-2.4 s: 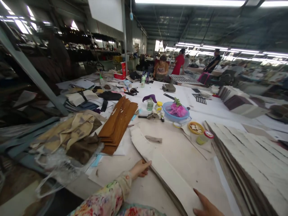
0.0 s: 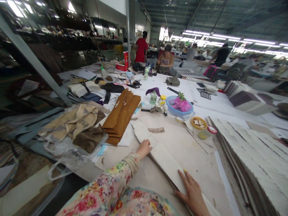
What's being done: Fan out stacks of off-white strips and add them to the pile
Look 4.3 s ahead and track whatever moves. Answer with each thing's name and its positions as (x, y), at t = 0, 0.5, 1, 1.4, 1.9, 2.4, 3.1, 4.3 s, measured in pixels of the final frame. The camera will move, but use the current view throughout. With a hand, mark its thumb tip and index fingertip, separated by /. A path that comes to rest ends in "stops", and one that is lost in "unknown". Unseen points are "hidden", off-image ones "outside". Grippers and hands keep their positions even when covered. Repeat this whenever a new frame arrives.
left hand: (150, 148)/(150, 146) (149, 147)/(150, 147) (150, 146)/(150, 145) (150, 146)/(150, 147) (149, 145)/(148, 145) (147, 143)/(147, 144) (145, 142)/(144, 140) (143, 139)/(141, 137)
right hand: (178, 190)/(180, 173) (180, 191)/(182, 174) (180, 190)/(182, 173) (178, 190)/(182, 172) (178, 190)/(181, 172) (176, 187)/(180, 170) (176, 186)/(179, 170) (175, 185)/(178, 168)

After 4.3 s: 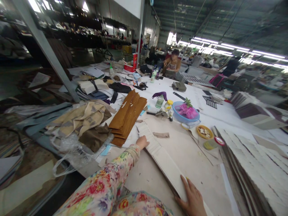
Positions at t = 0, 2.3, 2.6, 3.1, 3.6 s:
left hand: (149, 143)/(146, 141) (142, 136)/(142, 136) (144, 135)/(143, 136) (145, 136)/(145, 137) (139, 134)/(141, 136)
right hand: (180, 195)/(183, 178) (176, 190)/(180, 174) stops

